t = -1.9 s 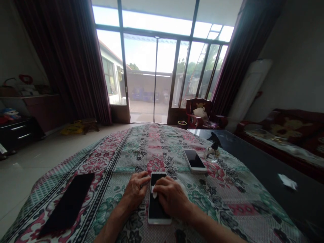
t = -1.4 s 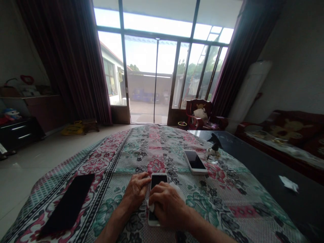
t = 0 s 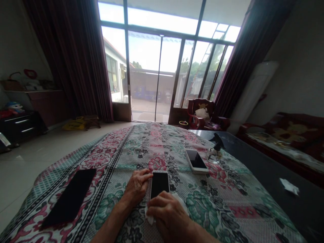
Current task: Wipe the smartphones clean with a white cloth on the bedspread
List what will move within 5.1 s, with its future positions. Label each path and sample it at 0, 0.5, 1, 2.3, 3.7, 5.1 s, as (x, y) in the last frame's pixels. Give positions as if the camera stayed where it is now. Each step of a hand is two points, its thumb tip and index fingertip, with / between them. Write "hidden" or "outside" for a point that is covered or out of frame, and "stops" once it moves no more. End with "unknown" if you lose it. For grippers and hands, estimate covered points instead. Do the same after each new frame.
white smartphone: (160, 192) (159, 198) (159, 196) (160, 197) (155, 185) (157, 181)
small white cloth: (150, 215) (156, 181) (159, 197) (168, 185) (169, 180) (162, 171)
left hand: (147, 179)/(155, 175) (150, 180)/(156, 176) (152, 181)/(154, 175) (152, 181)/(154, 176) (149, 202)/(153, 185) (144, 199)/(145, 178)
right hand: (155, 215)/(146, 220) (160, 181)/(154, 182) (165, 198)/(156, 199) (173, 186)/(166, 187) (175, 183)/(168, 180) (162, 172)/(161, 174)

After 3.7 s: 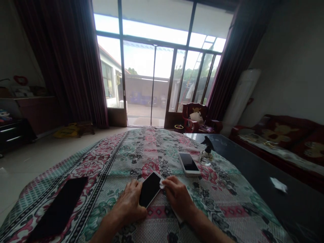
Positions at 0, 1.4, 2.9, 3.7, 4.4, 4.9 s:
white smartphone: (148, 190) (150, 186) (155, 185) (155, 184) stops
small white cloth: (162, 184) (155, 175) (163, 183) (164, 185) (165, 186) (164, 182)
left hand: (141, 207)/(146, 191) (137, 206)/(138, 183) (137, 205)/(138, 185) (137, 205)/(137, 185) (138, 205)/(137, 184) (136, 197)/(140, 177)
right hand: (167, 187)/(161, 184) (155, 176)/(154, 179) (140, 186)/(135, 188) (143, 194)/(138, 196) (143, 194)/(137, 194) (142, 185)/(137, 183)

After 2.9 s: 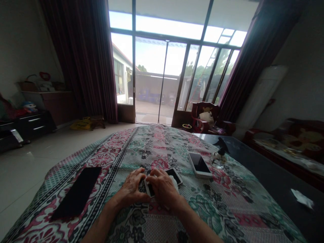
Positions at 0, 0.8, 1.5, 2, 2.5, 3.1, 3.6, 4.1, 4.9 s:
small white cloth: (173, 182) (175, 184) (176, 184) (174, 181) (175, 183) (177, 183) (178, 183) (177, 180) (192, 182)
left hand: (146, 199)/(148, 180) (147, 200)/(147, 180) (147, 200)/(147, 179) (145, 192)/(149, 173) (143, 194)/(148, 173) (145, 185)/(147, 172) stops
right hand: (150, 182)/(145, 183) (154, 189)/(148, 191) (153, 190)/(147, 189) (152, 180)/(147, 178) (154, 187)/(147, 186) (158, 192)/(151, 192) (161, 195)/(155, 194) (153, 183)/(149, 184) (169, 184)/(166, 186)

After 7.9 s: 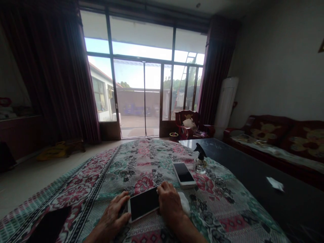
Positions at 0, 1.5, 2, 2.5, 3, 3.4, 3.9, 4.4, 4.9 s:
small white cloth: (184, 202) (165, 205) (182, 201) (183, 202) (161, 186) (162, 188) (166, 202) (163, 190) (163, 190)
left hand: (126, 213)/(129, 198) (128, 221)/(130, 199) (129, 221)/(131, 198) (130, 217)/(131, 196) (129, 213)/(129, 191) stops
right hand: (162, 195)/(158, 193) (139, 210)/(136, 206) (162, 192)/(157, 188) (162, 190)/(158, 190) (163, 187)/(160, 188) (164, 190)/(160, 190) (171, 202)/(167, 202) (166, 190)/(163, 190) (167, 192)/(164, 192)

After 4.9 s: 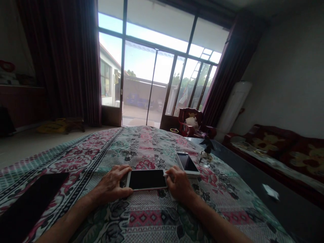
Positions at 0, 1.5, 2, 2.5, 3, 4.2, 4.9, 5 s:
small white cloth: (166, 174) (150, 186) (163, 184) (145, 186) (140, 186) (166, 178) (159, 178) (161, 179)
left hand: (128, 188)/(132, 170) (129, 189)/(133, 171) (127, 191)/(131, 170) (125, 193)/(131, 170) stops
right hand: (169, 177)/(166, 176) (153, 191)/(148, 192) (170, 186)/(165, 194) (147, 191)/(144, 192) (144, 189)/(143, 193) (143, 180)/(137, 178) (134, 188)/(126, 187) (137, 187)/(128, 188)

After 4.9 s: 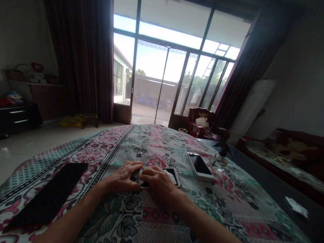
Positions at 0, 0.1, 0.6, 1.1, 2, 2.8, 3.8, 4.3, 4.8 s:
small white cloth: (171, 178) (174, 179) (174, 180) (173, 179) (172, 177) (172, 178) (169, 179) (195, 179) (155, 172)
left hand: (137, 189)/(145, 169) (137, 189)/(144, 168) (137, 189)/(144, 168) (137, 189)/(144, 167) (138, 188)/(143, 168) (138, 188)/(144, 169) (140, 191)/(145, 167) (143, 191)/(145, 168) (145, 186)/(146, 167)
right hand: (147, 185)/(139, 183) (149, 184)/(141, 184) (150, 189)/(143, 189) (149, 191)/(141, 188) (149, 183)/(141, 174) (149, 178)/(141, 172) (147, 185)/(139, 182) (172, 171)/(168, 174) (157, 176)/(153, 176)

